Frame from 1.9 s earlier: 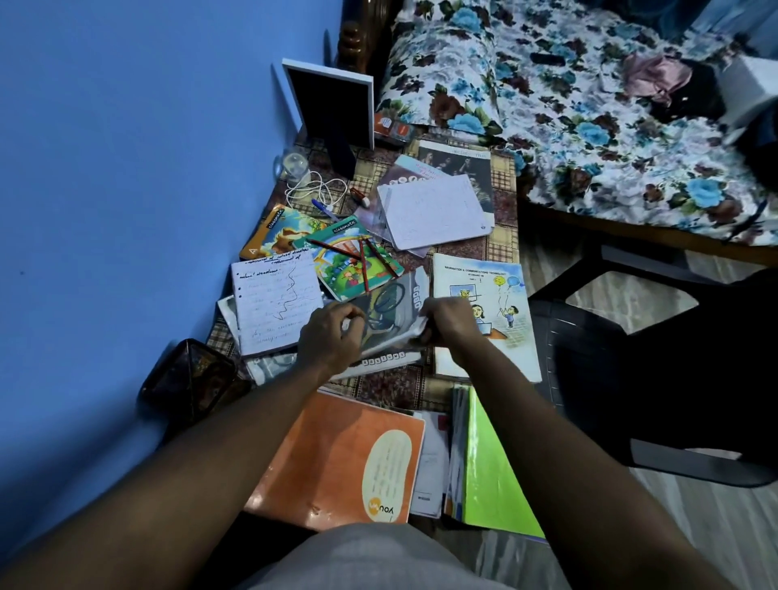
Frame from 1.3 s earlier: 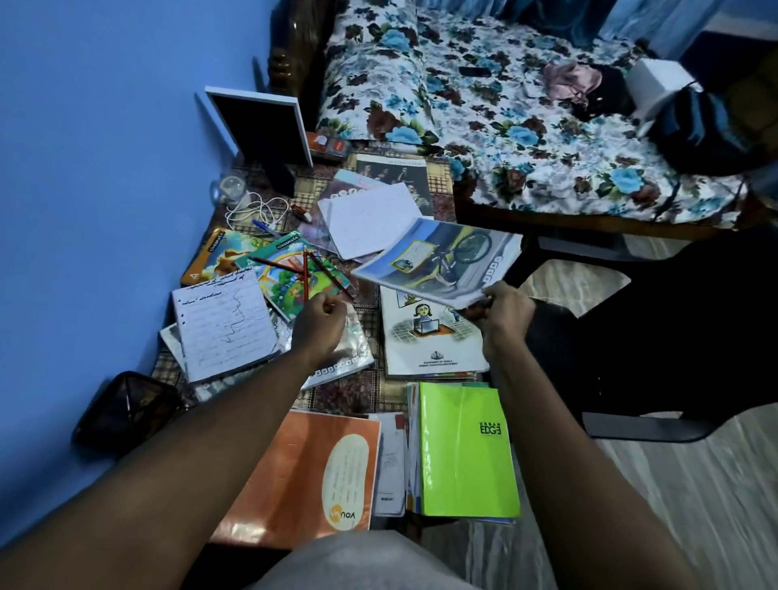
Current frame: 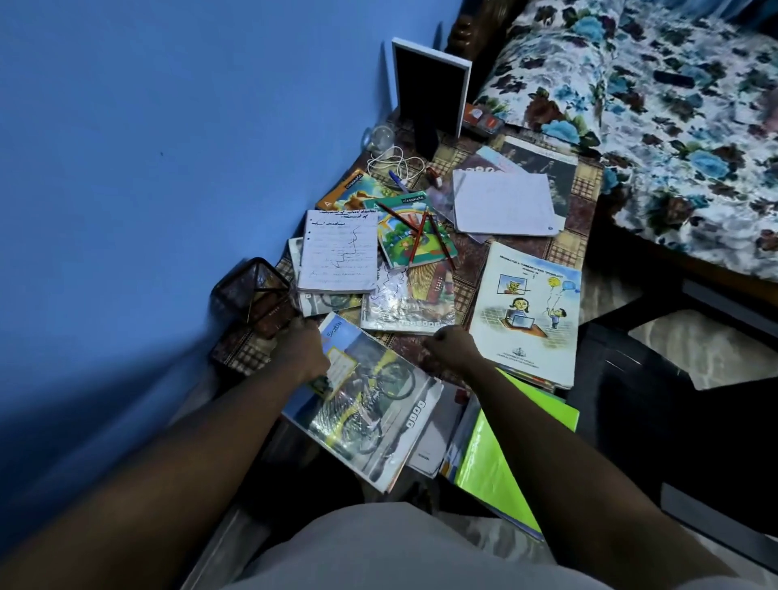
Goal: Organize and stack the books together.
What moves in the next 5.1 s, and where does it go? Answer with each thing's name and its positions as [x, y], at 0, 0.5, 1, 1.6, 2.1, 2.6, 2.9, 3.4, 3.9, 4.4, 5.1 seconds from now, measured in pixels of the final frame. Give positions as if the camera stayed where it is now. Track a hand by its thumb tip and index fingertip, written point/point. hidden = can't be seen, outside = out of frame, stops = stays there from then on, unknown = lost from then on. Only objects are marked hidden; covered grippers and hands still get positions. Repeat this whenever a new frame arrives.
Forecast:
notebook with yellow bicycle cover: [361, 399] [353, 418] [353, 418] [353, 418] hidden hidden hidden hidden hidden hidden hidden
notebook with Mickey Mouse sticker: [411, 298] [409, 286] [423, 273] [400, 342] [360, 400] [349, 401] stops
notebook with red-shirted cyclist cover: [331, 300] [331, 300] [331, 300] [331, 300] [331, 300] [331, 300] [339, 269] [339, 268] [357, 262] [397, 247] [449, 236]
small handwritten notebook with pink edge: [339, 251] [339, 251] [339, 251] [339, 251] [339, 251] [339, 251] [339, 251] [339, 251] [339, 251] [353, 215] [360, 216]
left hand: [327, 354]/[312, 325] [353, 331]/[348, 306] [354, 307]/[356, 296] [352, 303]/[346, 304] [309, 349]/[306, 330] [326, 330]/[324, 309] [319, 329]/[322, 313] [323, 334]/[323, 317] [354, 290]/[341, 298] [346, 240]/[340, 247] [410, 237]/[386, 245]
right hand: [424, 342]/[432, 355] [410, 314]/[412, 322] [462, 292]/[457, 291] [467, 343]/[467, 342] [416, 376]/[420, 379] [372, 309]/[369, 306] [362, 293]/[363, 293] [357, 287]/[375, 284] [395, 278]/[404, 267] [431, 264]/[429, 257] [502, 235]/[505, 229]

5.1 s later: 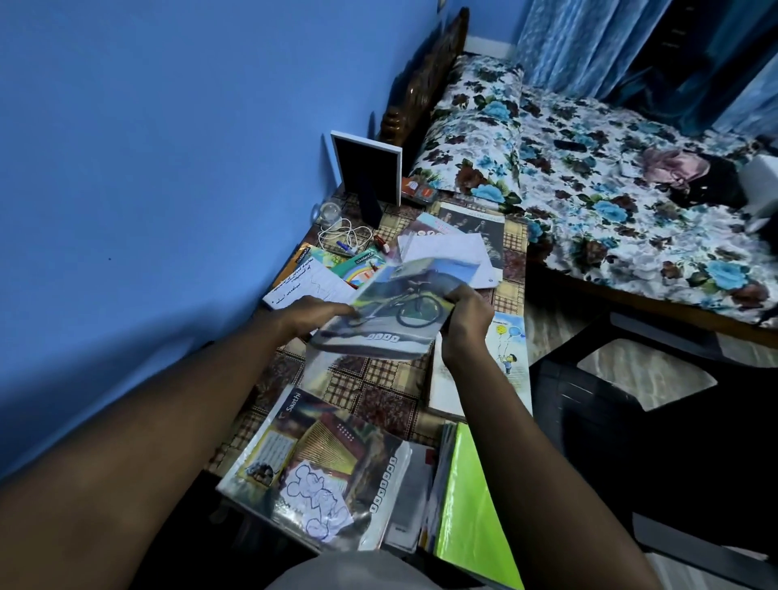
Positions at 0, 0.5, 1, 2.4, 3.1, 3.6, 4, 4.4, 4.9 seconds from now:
notebook with red-shirted cyclist cover: [395, 309] [378, 353] [322, 455] stops
small handwritten notebook with pink edge: [309, 286] [309, 286] [309, 286] [302, 286] [497, 489] [496, 505] [512, 476] stops
orange cartoon notebook: [306, 259] [306, 259] [306, 259] [306, 259] [306, 259] [306, 259] [306, 259] [306, 259] [315, 273]
left hand: [361, 309]/[341, 316] [342, 362]/[346, 365] [292, 416]/[268, 399] [310, 306]/[294, 308] [479, 490]/[448, 447] [465, 483]/[449, 444] [388, 386]/[381, 373] [345, 325]/[333, 316] [323, 282]/[305, 300]
right hand: [444, 299]/[445, 294] [409, 339]/[401, 333] [345, 403]/[340, 398] [330, 320]/[344, 312] [518, 485]/[521, 478] [521, 497]/[550, 474] [421, 397]/[431, 377] [364, 330]/[375, 312] [361, 306]/[365, 296]

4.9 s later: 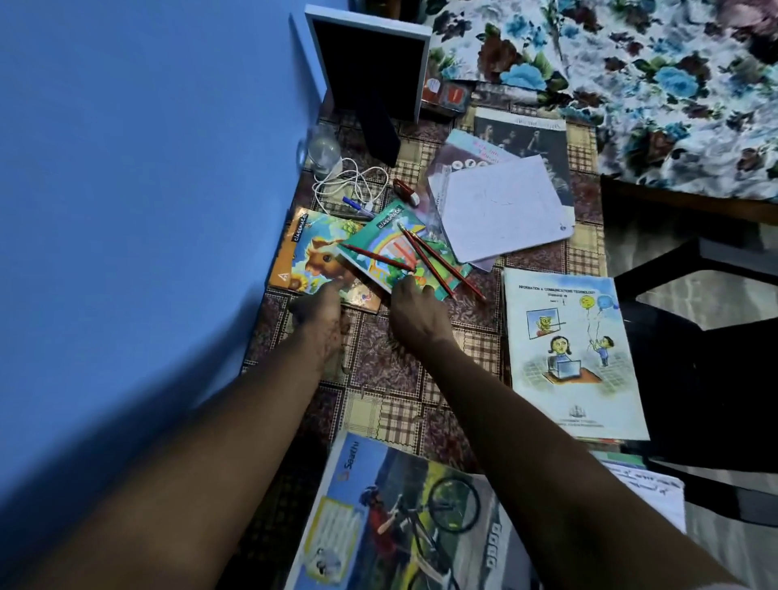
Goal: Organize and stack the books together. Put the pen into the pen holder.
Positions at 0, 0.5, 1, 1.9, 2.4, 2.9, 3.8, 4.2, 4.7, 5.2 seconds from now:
green rainbow cartoon notebook: [404, 253] [357, 253] [340, 282] [432, 530] [427, 577] [557, 483] [645, 570] [635, 565] stops
orange cartoon notebook: [326, 258] [322, 262] [289, 260] [318, 516] [385, 475] [452, 435] [569, 480] hidden hidden hidden
left hand: [344, 277]/[320, 296] [337, 284]/[324, 288] [326, 280]/[347, 292] [373, 527]/[317, 528] outside [503, 480]/[490, 461] [612, 518]/[546, 466] [498, 386]/[464, 362] [413, 355]/[394, 313] [403, 352]/[397, 304]
right hand: [403, 302]/[404, 284] [388, 281]/[394, 267] [369, 329]/[366, 308] [467, 504]/[450, 461] [449, 523]/[444, 487] [593, 453]/[598, 456] [660, 483]/[696, 495] [525, 369]/[525, 381] [487, 248]/[495, 248] [501, 214]/[508, 223]

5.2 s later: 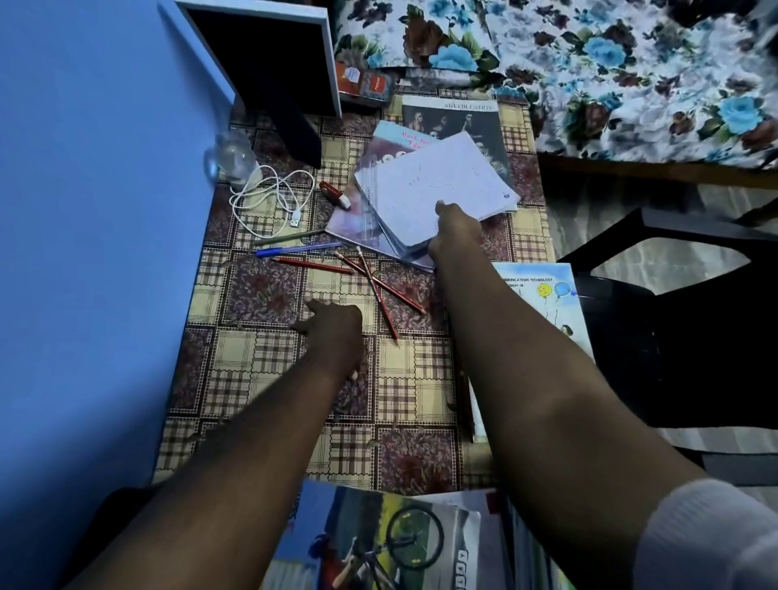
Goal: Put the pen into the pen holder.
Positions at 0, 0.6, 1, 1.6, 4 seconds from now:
white scribbled coverless notebook: [435, 191] [465, 215] [438, 335] [369, 539] [383, 538]
purple textbook: [379, 156] [379, 156] [379, 156] [379, 156] [540, 344]
left hand: [349, 372]/[338, 319] [350, 379]/[332, 337] [316, 392]/[299, 379] [320, 500]/[285, 491] [390, 381]/[332, 339]
right hand: [434, 209]/[444, 217] [525, 235]/[525, 226] [524, 361]/[509, 338] [418, 503]/[393, 489] [595, 356]/[594, 343]

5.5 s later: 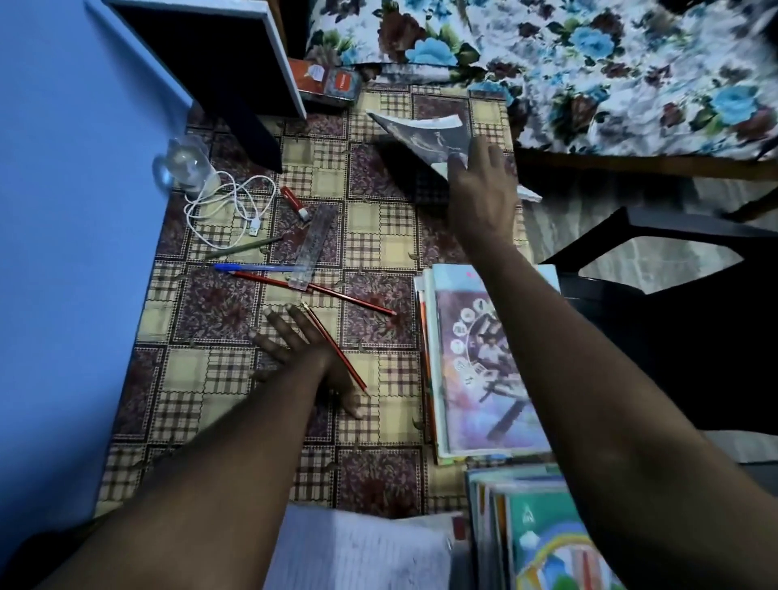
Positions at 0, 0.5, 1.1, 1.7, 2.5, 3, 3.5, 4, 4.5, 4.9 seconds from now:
Art Education book with dark painting cover: [444, 148] [502, 327] [494, 334] stops
red pencil: [334, 347] [334, 347] [334, 347] [320, 352] outside outside [77, 574] [132, 579] stops
red pencil: [353, 299] [353, 299] [353, 299] [353, 299] [353, 299] [353, 299] [353, 299] [353, 299] [353, 299] [329, 297]
dark mesh pen holder: [49, 567] [49, 567] [49, 567] [49, 567] [83, 575] outside outside stops
left hand: [352, 394]/[278, 314] [356, 421]/[285, 314] [332, 413]/[309, 355] [197, 451]/[205, 408] outside outside outside [19, 512]/[29, 498] [221, 413]/[224, 410] [250, 390]/[253, 384]
right hand: [465, 186]/[467, 181] [473, 407]/[460, 368] [375, 413]/[395, 401] [344, 391]/[353, 401] outside outside outside/[3, 582] [248, 443]/[238, 435] [355, 372]/[353, 329] [361, 331]/[360, 303]

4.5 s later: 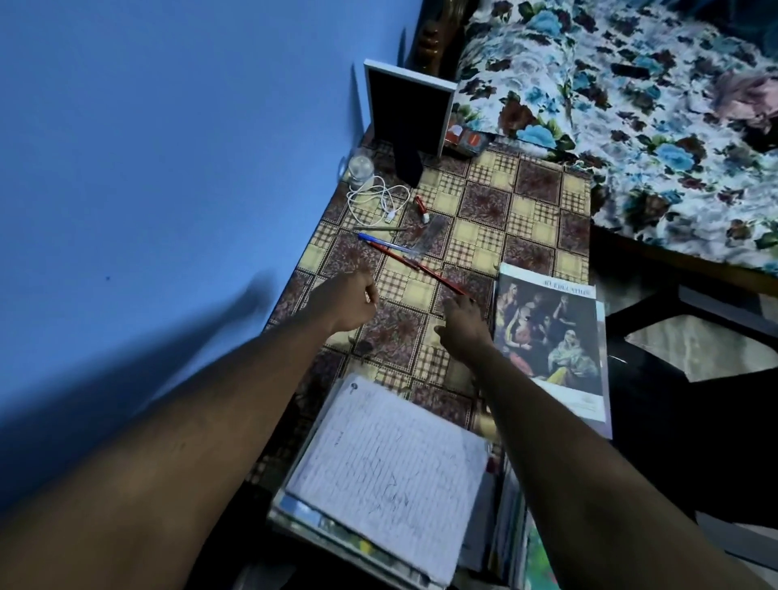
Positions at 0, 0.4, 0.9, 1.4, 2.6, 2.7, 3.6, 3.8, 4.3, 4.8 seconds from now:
red pencil: [440, 279] [431, 278] [426, 282] [370, 266] [291, 299] [284, 314] [262, 386] [261, 384] hidden hidden
red pencil: [390, 254] [390, 254] [372, 258] [327, 279] [285, 306] [276, 319] [231, 411] [233, 412] [261, 387] hidden
left hand: [373, 307]/[375, 306] [380, 309]/[383, 306] [398, 298]/[417, 262] [329, 296]/[334, 301] [266, 357]/[270, 349] [257, 375]/[261, 361] [211, 399]/[222, 363] [218, 389]/[229, 359] [266, 340]/[274, 324] [340, 312]/[337, 295]
right hand: [442, 328]/[448, 299] [450, 304]/[454, 286] [443, 274]/[446, 292] [379, 283]/[387, 283] [288, 337]/[289, 320] [278, 352]/[279, 336] [265, 378]/[264, 368] [269, 390]/[263, 379] [275, 350]/[285, 363] [367, 301]/[365, 302]

